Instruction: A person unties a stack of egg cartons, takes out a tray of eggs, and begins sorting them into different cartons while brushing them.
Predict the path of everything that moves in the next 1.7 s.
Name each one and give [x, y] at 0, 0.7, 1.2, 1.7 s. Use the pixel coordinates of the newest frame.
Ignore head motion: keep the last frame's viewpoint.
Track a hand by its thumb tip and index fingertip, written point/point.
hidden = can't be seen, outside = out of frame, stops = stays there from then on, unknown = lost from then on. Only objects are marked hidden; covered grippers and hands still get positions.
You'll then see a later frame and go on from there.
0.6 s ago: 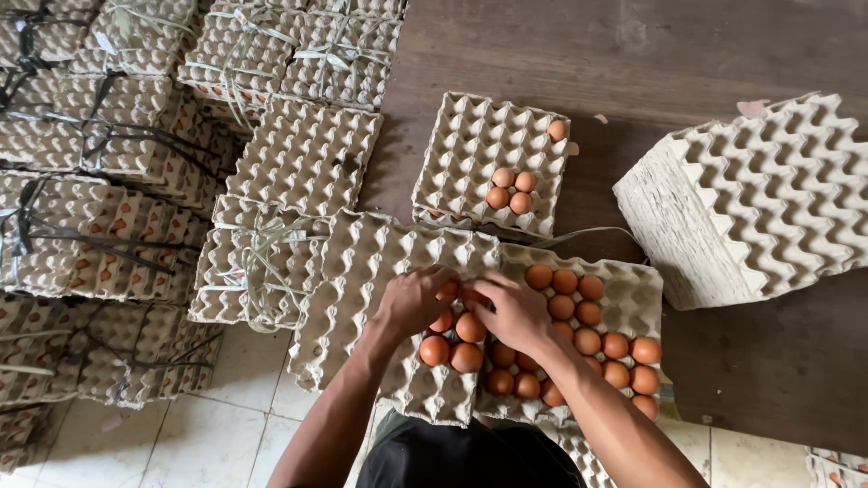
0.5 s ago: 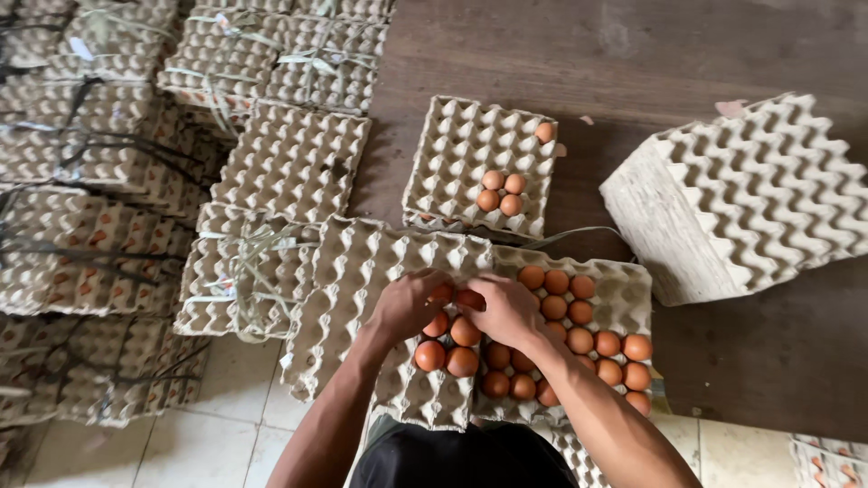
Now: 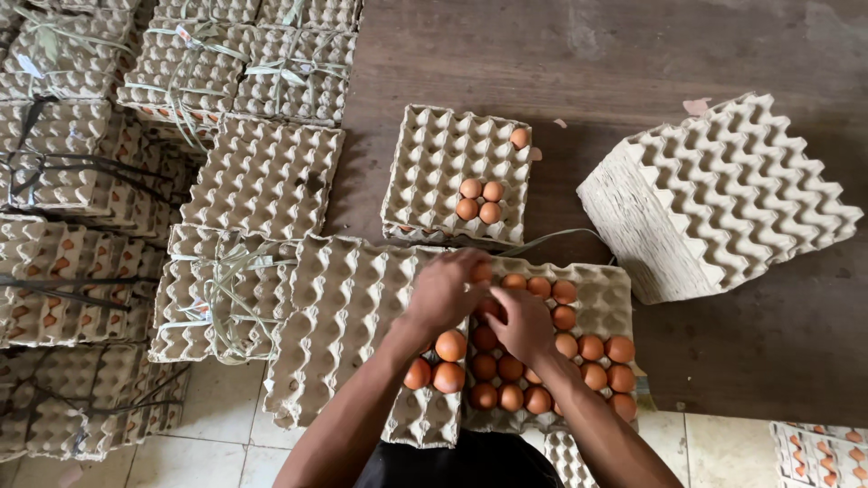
left hand: [487, 297]/[488, 272] [408, 345]/[429, 324] [381, 339]/[395, 320] [433, 392]/[406, 373]
right hand: [489, 320]/[494, 301] [655, 355]/[655, 346] [635, 359]/[623, 357] [601, 363]/[590, 348]

